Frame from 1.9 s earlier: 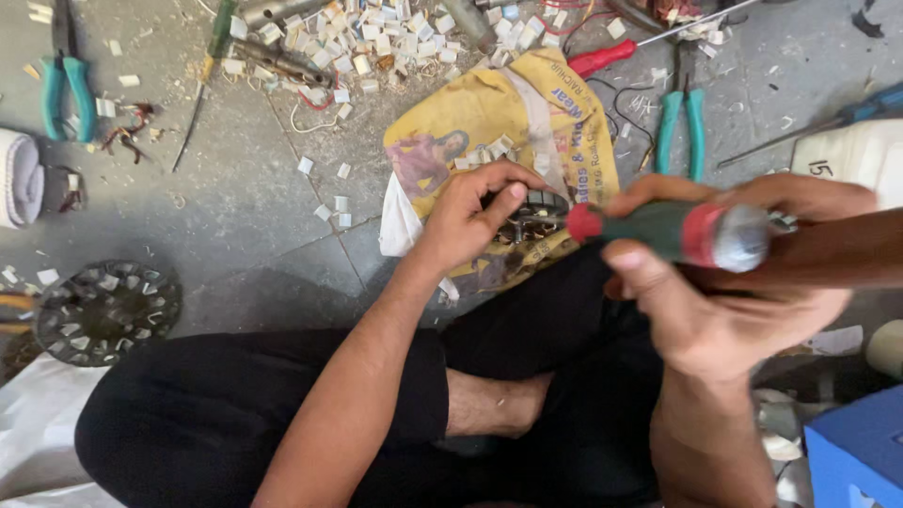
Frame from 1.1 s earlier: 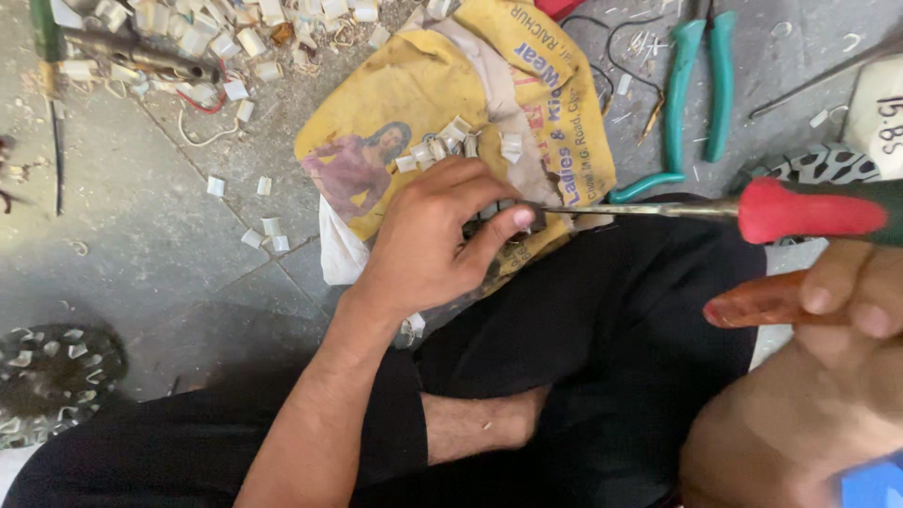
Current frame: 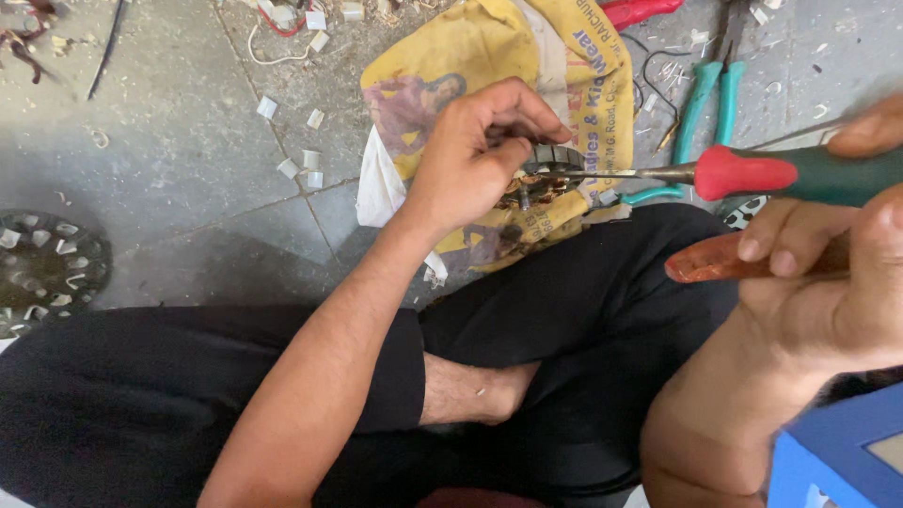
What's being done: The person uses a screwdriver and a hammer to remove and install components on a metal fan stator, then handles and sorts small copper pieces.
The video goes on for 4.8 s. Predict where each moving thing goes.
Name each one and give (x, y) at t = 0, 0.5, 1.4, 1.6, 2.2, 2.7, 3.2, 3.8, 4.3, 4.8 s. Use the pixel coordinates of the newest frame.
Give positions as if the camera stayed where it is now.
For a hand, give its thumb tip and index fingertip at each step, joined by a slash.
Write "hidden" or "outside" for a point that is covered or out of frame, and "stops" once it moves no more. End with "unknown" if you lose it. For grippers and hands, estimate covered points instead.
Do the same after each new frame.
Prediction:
green and red handled screwdriver (chisel): (741, 174) (752, 165) (662, 119) (620, 99) outside (750, 1) outside outside outside (682, 10)
wooden-handled hammer: (762, 257) (769, 250) (695, 215) (672, 206) hidden hidden hidden hidden hidden hidden
fan stator with copper windings: (536, 172) (532, 175) (577, 187) (575, 195) (567, 178) stops
left hand: (520, 148)/(553, 131) (518, 144)/(547, 121) (611, 170)/(615, 156) (610, 161)/(593, 159) (620, 96)/(613, 99) (625, 112)/(625, 89) (635, 104)/(631, 108) (620, 101)/(622, 91) (604, 117)/(602, 111) (605, 130)/(607, 124)
right hand: (902, 212)/(834, 194) outside/(855, 172) (771, 122)/(744, 176) (727, 96)/(701, 141) unknown

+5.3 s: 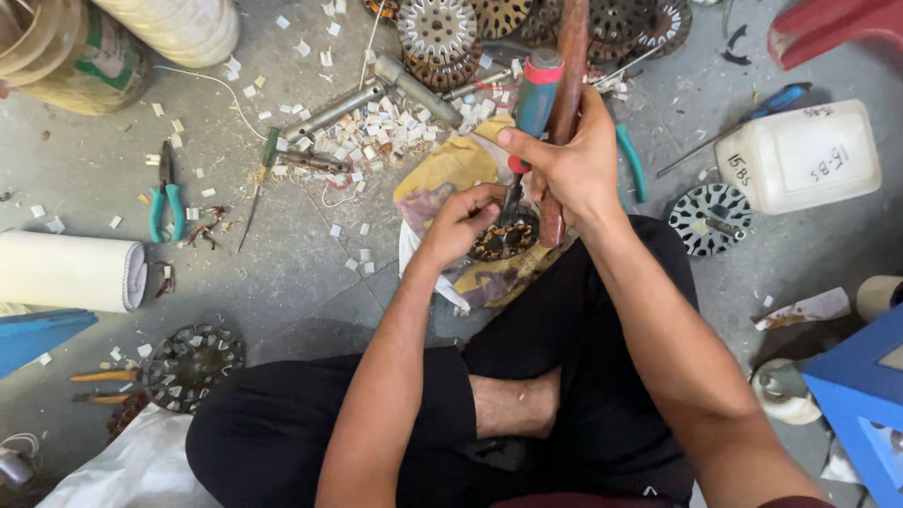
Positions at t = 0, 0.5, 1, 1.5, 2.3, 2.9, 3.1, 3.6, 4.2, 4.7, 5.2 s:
green and red handled screwdriver (chisel): (528, 134) (615, 151) (667, 153) (611, 162) (582, 162) (546, 153) (553, 147) (523, 147) (521, 125) (513, 96) (529, 114)
wooden-handled hammer: (567, 99) (680, 137) (709, 163) (658, 162) (615, 173) (587, 154) (595, 149) (563, 148) (560, 118) (879, 113) (736, 5)
left hand: (500, 208)/(512, 194) (499, 204)/(512, 197) (493, 199)/(493, 203) (485, 209)/(492, 208) (504, 205)/(500, 205) (492, 212)/(494, 215) (492, 214)/(492, 221) (489, 205)/(495, 204) (514, 192)/(513, 184) (510, 161)/(518, 164) (514, 166)/(520, 161)
right hand: (505, 134)/(551, 101) (600, 146)/(651, 124) (671, 135)/(717, 121) (593, 156)/(637, 137) (560, 166)/(634, 118) (531, 149)/(582, 115) (537, 144)/(589, 113) (509, 149)/(554, 138) (506, 130)/(549, 96) outside (710, 10)/(757, 50)

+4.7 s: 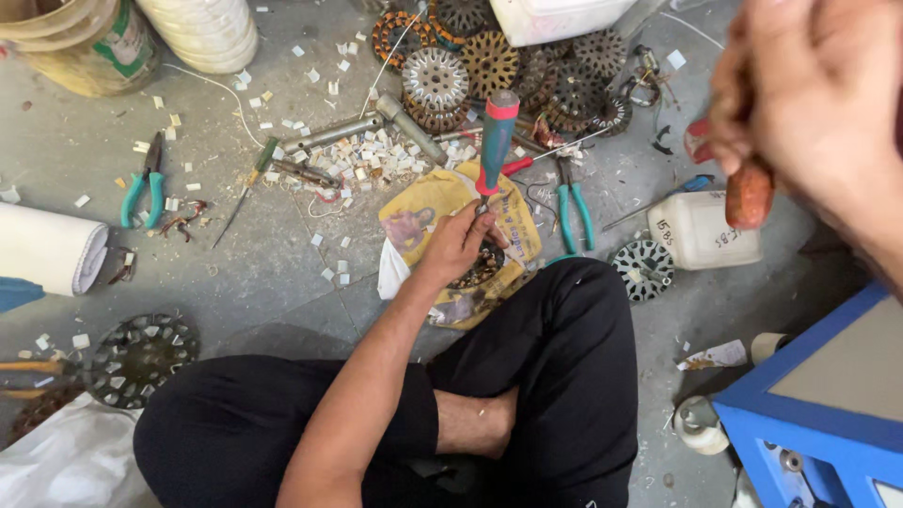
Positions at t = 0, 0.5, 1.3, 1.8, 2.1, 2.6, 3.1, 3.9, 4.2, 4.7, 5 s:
green and red handled screwdriver (chisel): (492, 162) (506, 177) (504, 170) (510, 189) (500, 183) (523, 180) (622, 176) (549, 197) (522, 197) (509, 191) (520, 185)
wooden-handled hammer: (752, 183) (660, 111) (753, 170) (697, 98) (637, 169) (562, 172) (643, 193) (581, 199) (555, 199) (724, 231) (675, 152)
fan stator with copper windings: (480, 264) (480, 264) (480, 264) (480, 264) (480, 264) (490, 269) (483, 275) stops
left hand: (489, 215)/(494, 218) (493, 219)/(496, 216) (496, 223)/(497, 227) (496, 233)/(496, 236) (493, 230)/(495, 233) (504, 232)/(501, 232) (497, 260)/(481, 254) (491, 249)/(499, 237) (508, 252)/(503, 251) (503, 239)/(503, 246) (507, 235)/(505, 245)
right hand: (704, 33)/(707, 103) (645, 112)/(676, 140) (724, 51)/(728, 94) (693, 120)/(714, 174) (632, 181)/(671, 218) (506, 192)/(549, 157) (611, 172)/(633, 165) (530, 206)/(569, 174) (508, 213)/(542, 177) (694, 128)/(674, 161) (701, 146)/(707, 174)

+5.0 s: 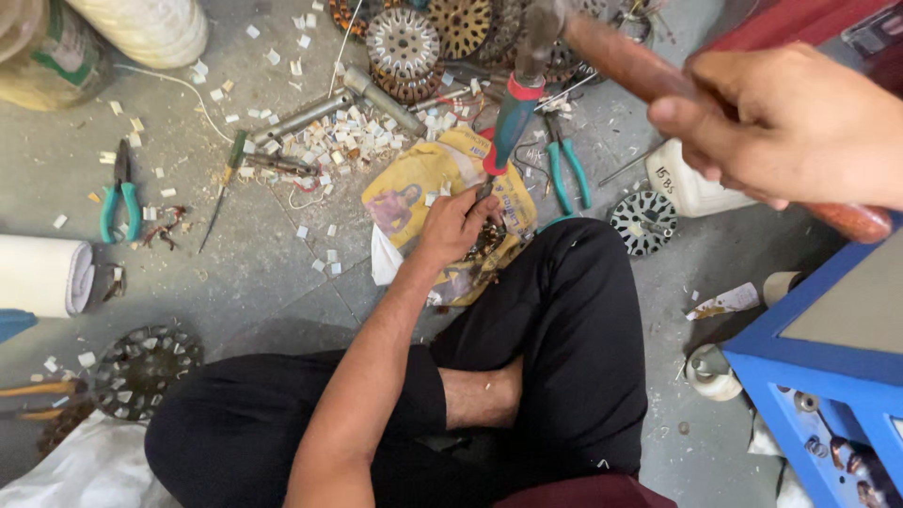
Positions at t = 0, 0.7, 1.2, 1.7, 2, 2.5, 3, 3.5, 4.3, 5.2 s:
green and red handled screwdriver (chisel): (504, 141) (501, 152) (502, 158) (489, 146) (502, 145) (573, 142) (527, 140) (515, 142) (494, 144) (492, 146)
wooden-handled hammer: (663, 87) (863, 156) (658, 116) (612, 95) (539, 118) (632, 127) (572, 138) (564, 141) (541, 144) (538, 149)
left hand: (494, 197)/(493, 207) (492, 205)/(491, 214) (494, 212)/(491, 221) (493, 208)/(492, 217) (485, 203)/(491, 197) (456, 213)/(456, 212) (448, 211)/(455, 210) (452, 211)/(462, 200) (490, 202)/(478, 210) (494, 200)/(482, 207)
right hand: (692, 78)/(700, 109) (695, 54)/(711, 104) (650, 127)/(689, 153) (546, 140)/(599, 96) (495, 133)/(528, 109) (591, 121)/(643, 92) (525, 148)/(576, 110) (517, 153)/(577, 109) (503, 141)/(536, 129) (502, 140)/(526, 141)

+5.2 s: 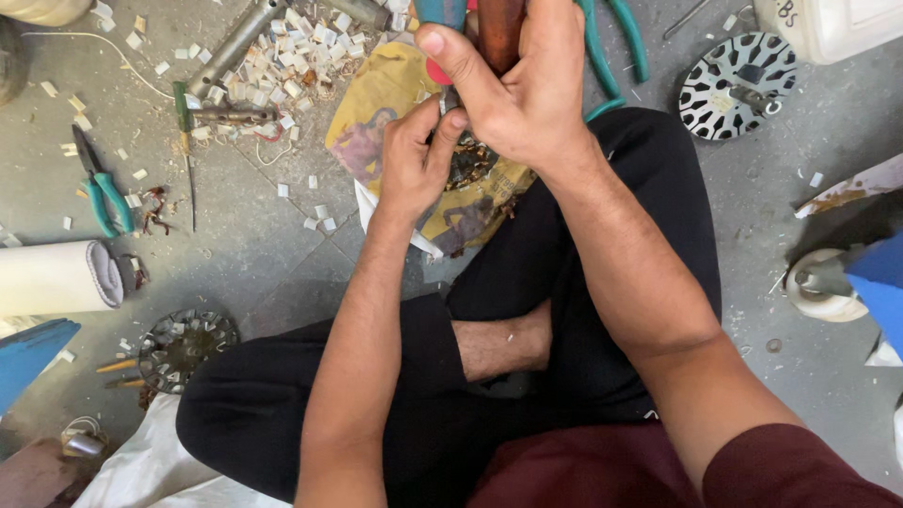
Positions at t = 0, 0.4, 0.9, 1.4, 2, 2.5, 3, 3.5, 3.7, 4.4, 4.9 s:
green and red handled screwdriver (chisel): (439, 28) (443, 28) outside outside outside outside outside outside outside outside outside
wooden-handled hammer: (499, 31) (502, 39) outside hidden outside outside outside outside outside outside outside
fan stator with copper windings: (470, 159) (469, 161) (462, 130) (462, 130) (462, 130) (462, 130) (462, 130) (462, 130) (464, 130) (462, 127) (470, 126)
left hand: (465, 111)/(459, 115) (465, 112)/(459, 111) (468, 74)/(471, 88) (469, 63)/(474, 65) (468, 72)/(475, 81) (470, 64)/(476, 68) (482, 85)/(471, 80) (478, 90)/(480, 87) (467, 81)/(475, 72) (429, 103)/(433, 106) (431, 105)/(447, 96)
right hand: (433, 29)/(478, 19) (437, 26)/(480, 22) outside unknown

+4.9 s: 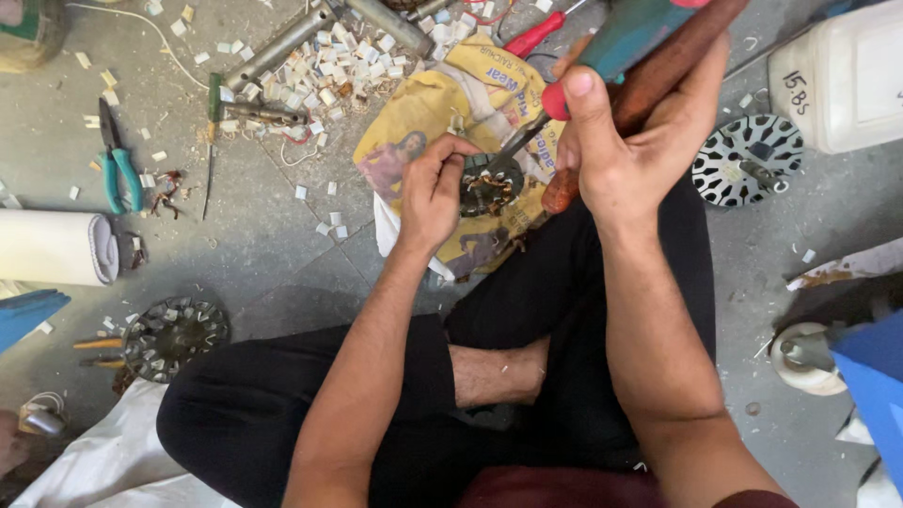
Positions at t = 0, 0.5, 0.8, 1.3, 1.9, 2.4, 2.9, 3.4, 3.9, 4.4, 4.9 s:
green and red handled screwdriver (chisel): (586, 71) (556, 84) (548, 87) (514, 68) (525, 16) (545, 30) (546, 33) (519, 29) (529, 52) (500, 55) (611, 51)
wooden-handled hammer: (656, 82) (635, 78) (615, 86) (574, 74) outside outside outside (857, 49) outside outside (682, 40)
fan stator with copper windings: (487, 185) (488, 184) (491, 186) (498, 194) (503, 175) stops
left hand: (453, 160)/(470, 154) (452, 162)/(463, 157) (456, 158)/(470, 150) (506, 157)/(508, 158) (512, 126)/(523, 131) (518, 126)/(527, 130) (517, 129)/(527, 130) (510, 130)/(521, 134) (514, 149)/(523, 146) (516, 151)/(519, 146) (504, 147)/(506, 140)
right hand: (581, 75)/(674, 14) (545, 101)/(646, 22) (526, 102)/(612, 32) (503, 81)/(583, 19) outside outside outside outside unknown

